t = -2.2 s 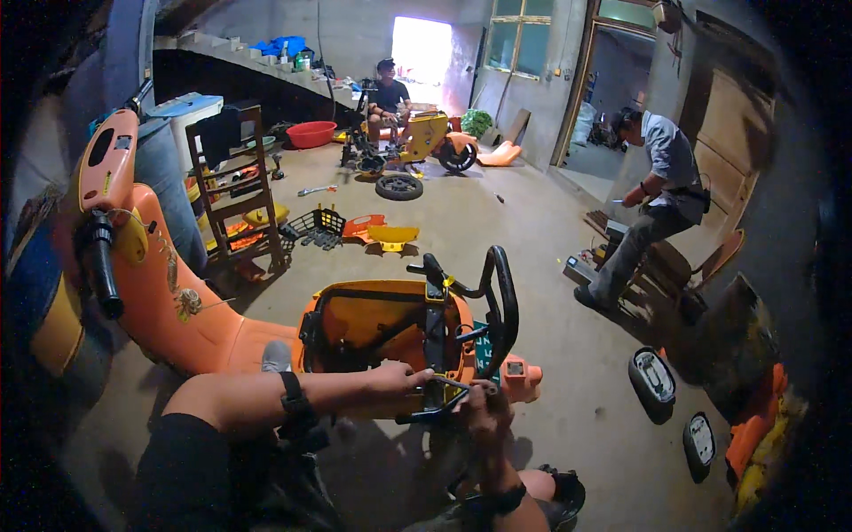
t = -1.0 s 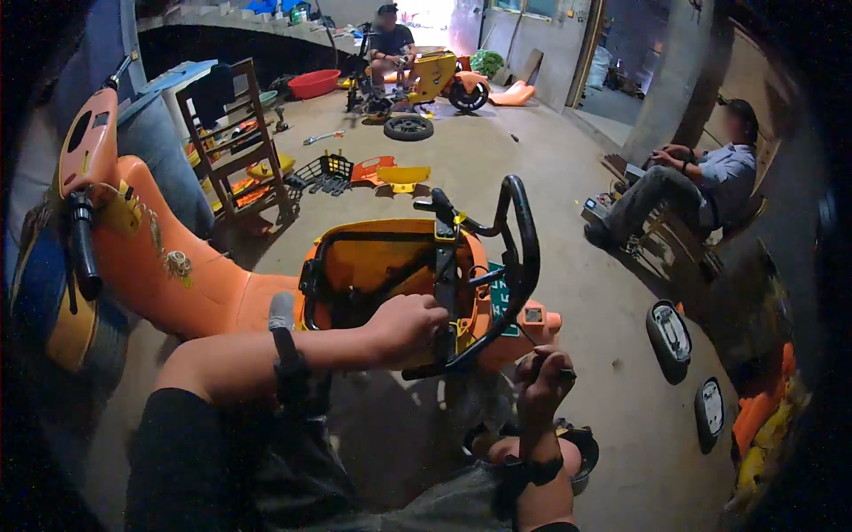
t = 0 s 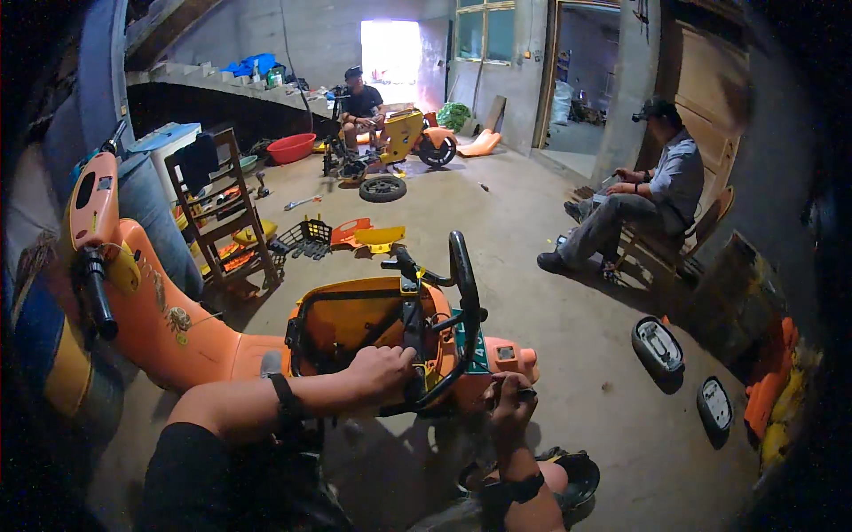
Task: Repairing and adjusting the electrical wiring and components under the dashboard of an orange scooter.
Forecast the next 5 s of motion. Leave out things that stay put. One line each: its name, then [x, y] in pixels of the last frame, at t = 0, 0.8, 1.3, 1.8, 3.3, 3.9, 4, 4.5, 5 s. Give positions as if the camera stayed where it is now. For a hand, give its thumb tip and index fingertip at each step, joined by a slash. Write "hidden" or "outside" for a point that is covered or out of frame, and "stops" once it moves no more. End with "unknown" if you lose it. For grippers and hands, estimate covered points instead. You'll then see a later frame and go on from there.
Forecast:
left hand: [401, 379]/[403, 357] [408, 372]/[409, 356] [401, 378]/[400, 363] [403, 383]/[398, 365] [400, 376]/[400, 363] [407, 381]/[402, 367] [403, 381]/[405, 366] [404, 384]/[401, 366] [417, 362]/[407, 353]

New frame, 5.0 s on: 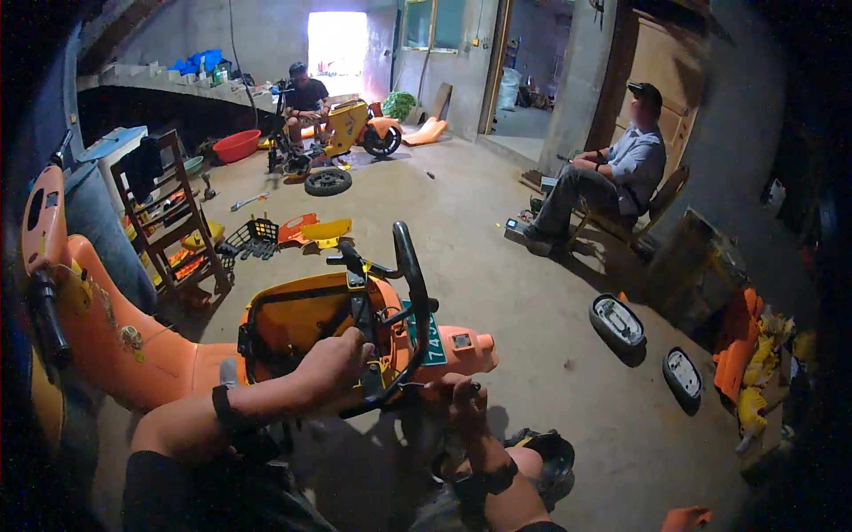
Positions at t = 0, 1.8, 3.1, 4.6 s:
metal L-shaped socket wrench: [463, 388] [550, 472] [392, 390] [396, 388]
left hand: [370, 359]/[359, 350] [342, 406]/[328, 396] [357, 389]/[357, 367] [363, 392]/[379, 362]
right hand: [441, 392]/[429, 387] [553, 468]/[546, 471] [406, 403]/[405, 388] [413, 394]/[405, 389]

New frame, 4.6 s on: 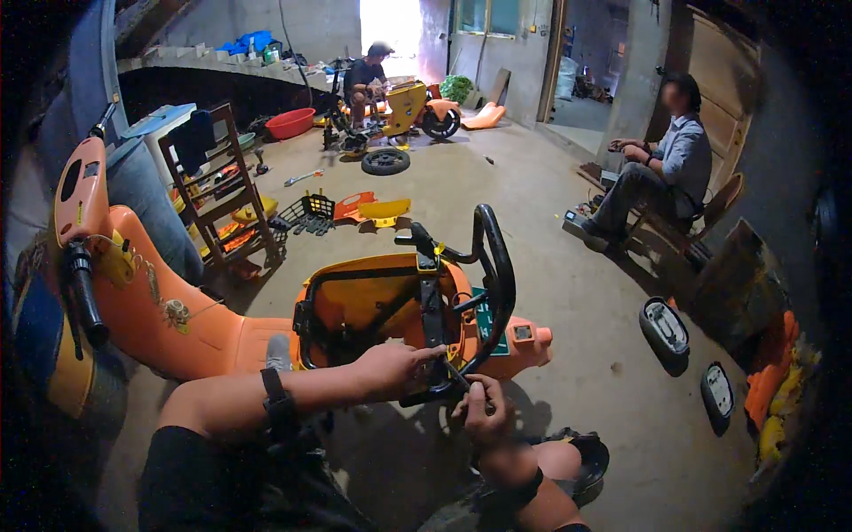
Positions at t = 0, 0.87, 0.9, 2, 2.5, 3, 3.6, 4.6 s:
metal L-shaped socket wrench: [459, 378] [455, 378] [455, 378] [461, 384] [467, 393] stops
left hand: [424, 380]/[443, 350] [430, 382]/[445, 347] [431, 383]/[445, 347] [452, 383]/[459, 339] [461, 388]/[465, 347] [457, 388]/[468, 350] [441, 390]/[469, 355] [451, 385]/[472, 347]
right hand: [476, 386]/[468, 379] [464, 395]/[506, 348] [464, 395]/[510, 345] [464, 413]/[491, 357] [466, 399]/[503, 352] [472, 390]/[477, 374] [470, 390]/[477, 373] [462, 387]/[487, 365]

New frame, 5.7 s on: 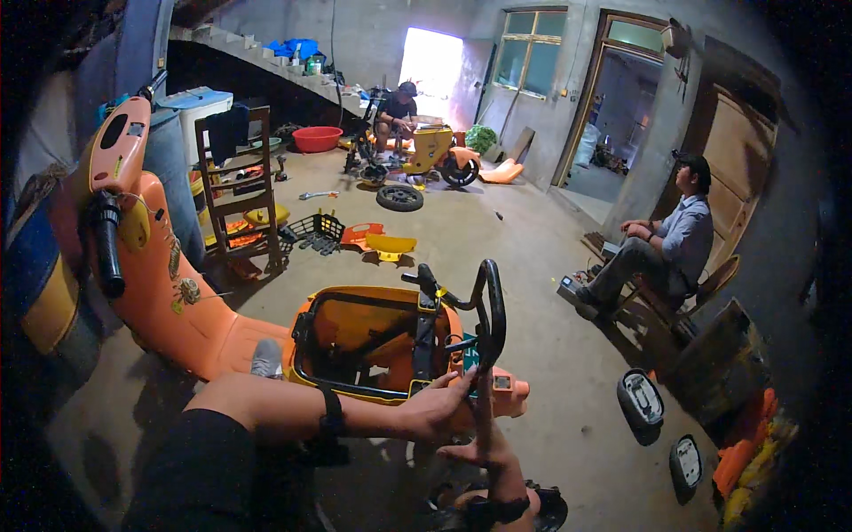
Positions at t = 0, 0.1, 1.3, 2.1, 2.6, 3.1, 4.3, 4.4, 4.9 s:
metal L-shaped socket wrench: [469, 415] [469, 416] [481, 395] [457, 390] [455, 390] [449, 403] [425, 408] stops
left hand: [472, 406]/[480, 377] [474, 404]/[479, 373] [482, 403]/[475, 374] [416, 406]/[417, 370] [421, 409]/[423, 377] [421, 405]/[421, 371] [421, 406]/[430, 380] [420, 406]/[427, 380] [422, 404]/[434, 380]
right hand: [437, 457]/[468, 387] [438, 453]/[470, 386] [478, 401]/[487, 372] [497, 378]/[489, 378] [488, 386]/[481, 392] [461, 427]/[463, 409] [412, 441]/[419, 426] [411, 438]/[416, 426] [401, 438]/[407, 427]

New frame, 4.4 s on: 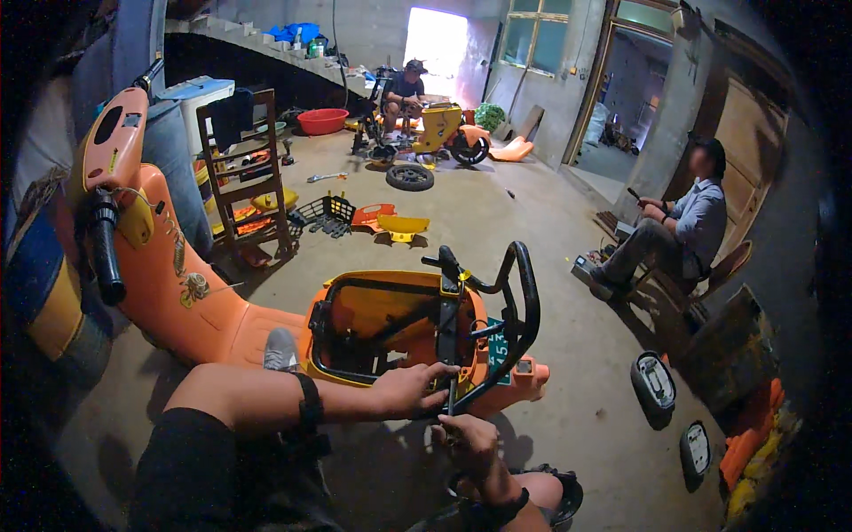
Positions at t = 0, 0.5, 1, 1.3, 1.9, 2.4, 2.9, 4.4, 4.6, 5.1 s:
metal L-shaped socket wrench: [451, 399] [451, 400] [450, 401] [450, 398] [480, 393] [487, 376] [453, 405] [459, 401] [458, 403] [463, 397]
left hand: [447, 396]/[452, 369] [448, 395]/[460, 369] [440, 398]/[461, 368] [445, 389]/[448, 358] [445, 389]/[449, 357] [444, 391]/[454, 358] [444, 396]/[465, 366] [453, 370]/[452, 347] stops
right hand: [438, 430]/[444, 419] [428, 431]/[435, 420] [429, 435]/[438, 428] [433, 429]/[440, 420] [502, 412]/[512, 393] [522, 370]/[526, 373] [446, 437]/[450, 430] [454, 426]/[460, 434] [452, 426]/[454, 433] [470, 419]/[467, 411]

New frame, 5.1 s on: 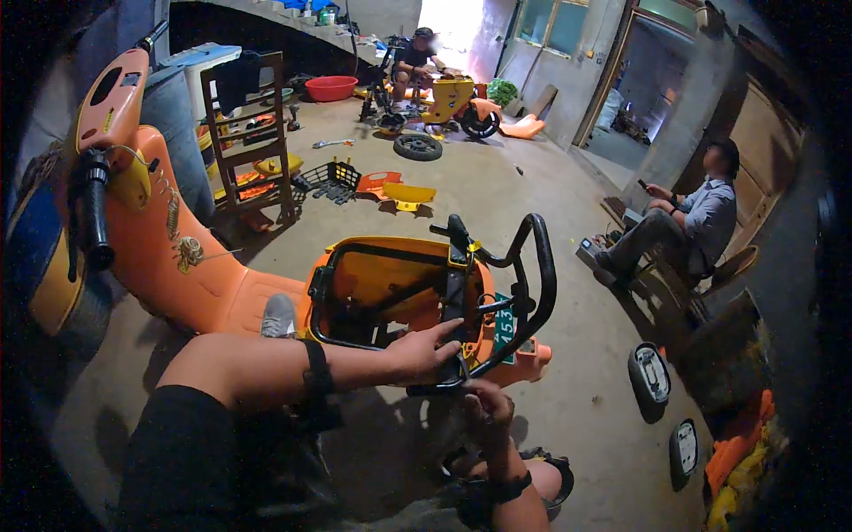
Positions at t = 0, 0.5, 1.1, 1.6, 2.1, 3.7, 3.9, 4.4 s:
metal L-shaped socket wrench: [466, 374] [492, 355] [461, 377] [494, 367] [491, 361] [469, 367] [455, 375] [479, 371]
left hand: [457, 347]/[458, 321] [459, 348]/[454, 322] [459, 344]/[438, 338] [459, 347]/[440, 343] [459, 345]/[440, 348] stops
right hand: [472, 397]/[469, 389] [522, 345]/[520, 352] [450, 429]/[456, 396] [516, 369]/[516, 365] [509, 366]/[510, 363] [481, 384]/[480, 375] [448, 406]/[449, 395] [493, 386]/[494, 379]

